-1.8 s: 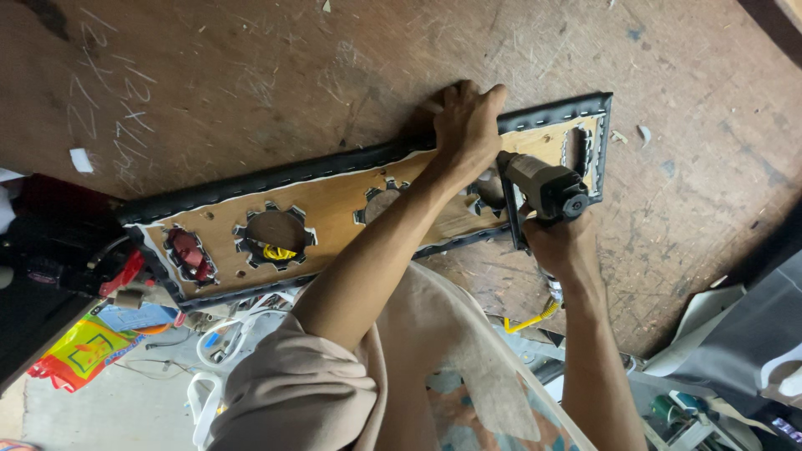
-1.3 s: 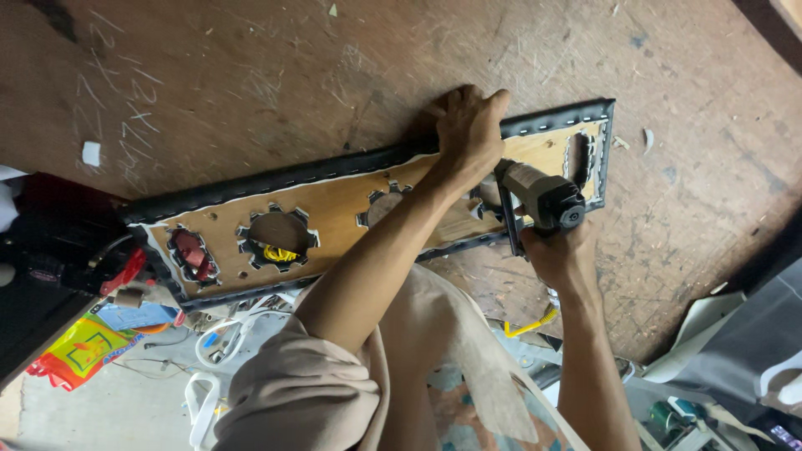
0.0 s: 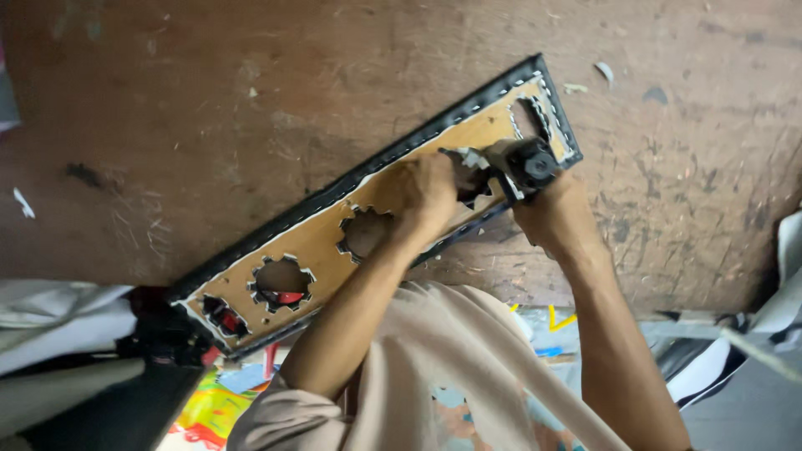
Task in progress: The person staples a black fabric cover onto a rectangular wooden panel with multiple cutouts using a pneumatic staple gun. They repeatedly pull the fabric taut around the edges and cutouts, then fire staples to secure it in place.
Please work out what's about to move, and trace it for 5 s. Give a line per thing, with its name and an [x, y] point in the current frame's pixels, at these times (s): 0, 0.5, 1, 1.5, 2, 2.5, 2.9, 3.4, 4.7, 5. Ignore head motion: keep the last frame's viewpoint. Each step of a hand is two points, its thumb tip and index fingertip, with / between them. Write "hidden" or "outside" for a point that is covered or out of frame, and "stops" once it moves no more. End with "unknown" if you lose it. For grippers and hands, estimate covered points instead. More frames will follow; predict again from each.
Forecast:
wooden panel with black fabric cover: [380, 223] [394, 221] [370, 233] [356, 238] [357, 236] [357, 235] [357, 227] [384, 220] [466, 144] [453, 146]
pneumatic staple gun: [524, 168] [515, 162] [521, 191] [468, 202] [469, 206] [467, 204] [549, 170] [619, 148] [651, 217] [673, 213]
left hand: [443, 172]/[443, 173] [434, 168]/[424, 180] [423, 175]/[392, 141] [402, 176]/[386, 141] [397, 165]/[387, 137] [399, 165]/[389, 136] [406, 162]/[389, 123] [423, 172]/[396, 127] [318, 155]/[335, 176] [356, 187]/[354, 197]
right hand: [525, 195]/[519, 172] [523, 191]/[525, 178] [522, 212]/[522, 195] [472, 217]/[469, 197] [479, 223]/[474, 197] [477, 216]/[473, 193] [546, 200]/[557, 177] [610, 153]/[642, 128] [645, 205]/[661, 223] [646, 225]/[658, 235]

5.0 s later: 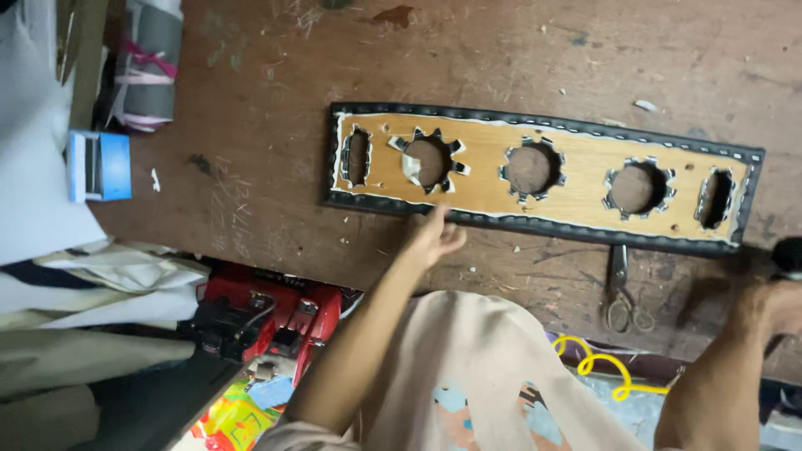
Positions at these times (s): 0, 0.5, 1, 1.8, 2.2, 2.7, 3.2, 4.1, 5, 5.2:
wooden panel with black fabric cover: [539, 173] [543, 190] [547, 176] [530, 175] [503, 162] [490, 174] [492, 169] stops
pneumatic staple gun: [788, 261] [702, 228] [513, 158] [527, 158] [486, 164] [423, 174] [414, 177] [415, 176] [421, 184] [414, 184]
left hand: [447, 203]/[442, 216] [425, 186]/[411, 191] [419, 180]/[419, 192] [421, 191]/[413, 203] [411, 191]/[406, 200] [407, 196]/[408, 203] [409, 200]/[414, 201] [408, 200]/[414, 199] [411, 197]/[415, 203] [407, 198]/[415, 196]
right hand: [753, 271]/[770, 284] [684, 249]/[694, 226] [474, 190]/[512, 137] [513, 181]/[528, 147] [596, 160]/[608, 122] [429, 176]/[401, 171] [417, 184]/[396, 177] [422, 183]/[396, 176] [427, 192]/[409, 181] [419, 193]/[407, 184]

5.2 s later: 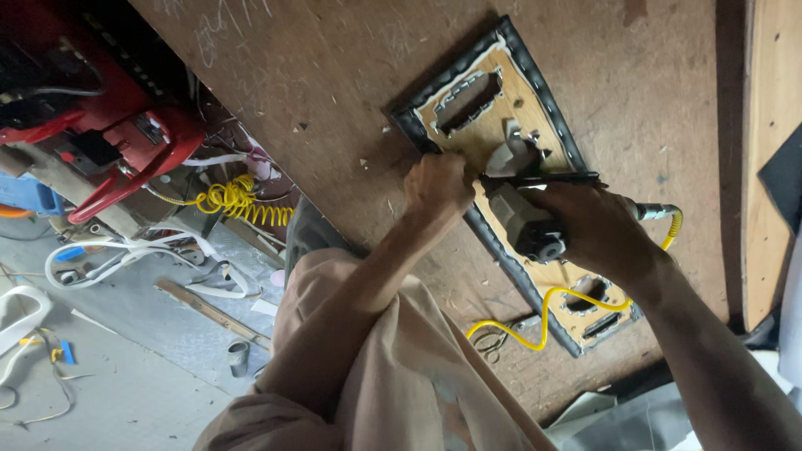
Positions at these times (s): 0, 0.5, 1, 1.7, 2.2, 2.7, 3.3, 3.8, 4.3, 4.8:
wooden panel with black fabric cover: [523, 207] [528, 207] [536, 215] [548, 254] [538, 254] [537, 253] [546, 263] [552, 267] [552, 278] [557, 284]
pneumatic staple gun: [533, 215] [555, 222] [594, 214] [580, 212] [581, 210] [588, 219] [569, 212] [578, 241] [564, 246] [565, 253]
left hand: [467, 177]/[470, 180] [486, 170]/[470, 162] [483, 148]/[472, 145] [497, 169]/[512, 133] [497, 123]/[495, 116] [500, 127]/[482, 128] [499, 144]/[499, 144] [511, 133]/[503, 131] [525, 212]/[518, 193] [521, 200]/[510, 192]
right hand: [531, 229]/[520, 201] [565, 241]/[557, 208] [591, 244]/[590, 229] [582, 238]/[577, 224] [577, 240]/[573, 224] [583, 250]/[578, 232] [571, 234]/[569, 224] [572, 271]/[566, 254] [560, 274]/[559, 254] [566, 277]/[560, 262]

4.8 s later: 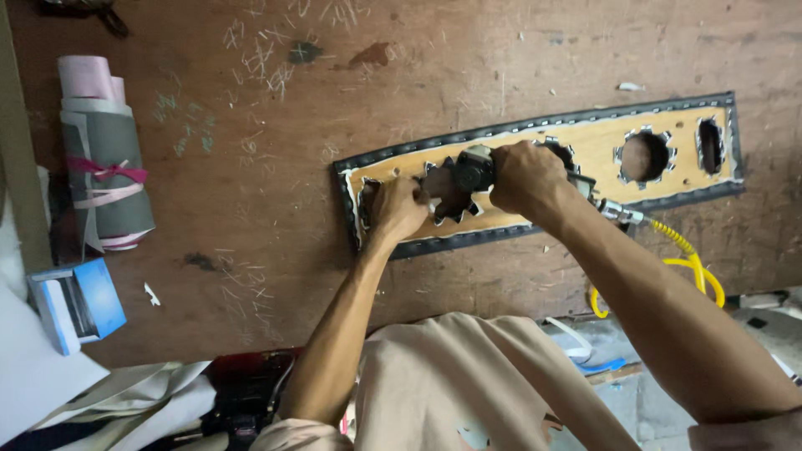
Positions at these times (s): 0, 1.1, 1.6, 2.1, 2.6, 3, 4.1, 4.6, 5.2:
wooden panel with black fabric cover: [541, 173] [475, 171] [459, 175] [466, 170] [465, 171] [468, 171] [546, 156] stops
pneumatic staple gun: [486, 170] [439, 209] [436, 203] [445, 205] [439, 208] [440, 205] [489, 149] [481, 150] [488, 148]
left hand: [425, 194]/[418, 199] [387, 198]/[390, 190] [391, 196]/[388, 201] [389, 202]/[391, 203] [389, 203]/[392, 205] [391, 205]/[394, 206] [430, 181]/[417, 175] [411, 179]/[401, 184] [416, 197]/[416, 199]
right hand: [509, 178]/[502, 173] [456, 218]/[444, 204] [455, 211]/[445, 203] [460, 217]/[440, 199] [453, 221]/[436, 202] [458, 217]/[439, 198] [510, 165]/[512, 158] [511, 164]/[506, 159] [493, 171]/[505, 162]

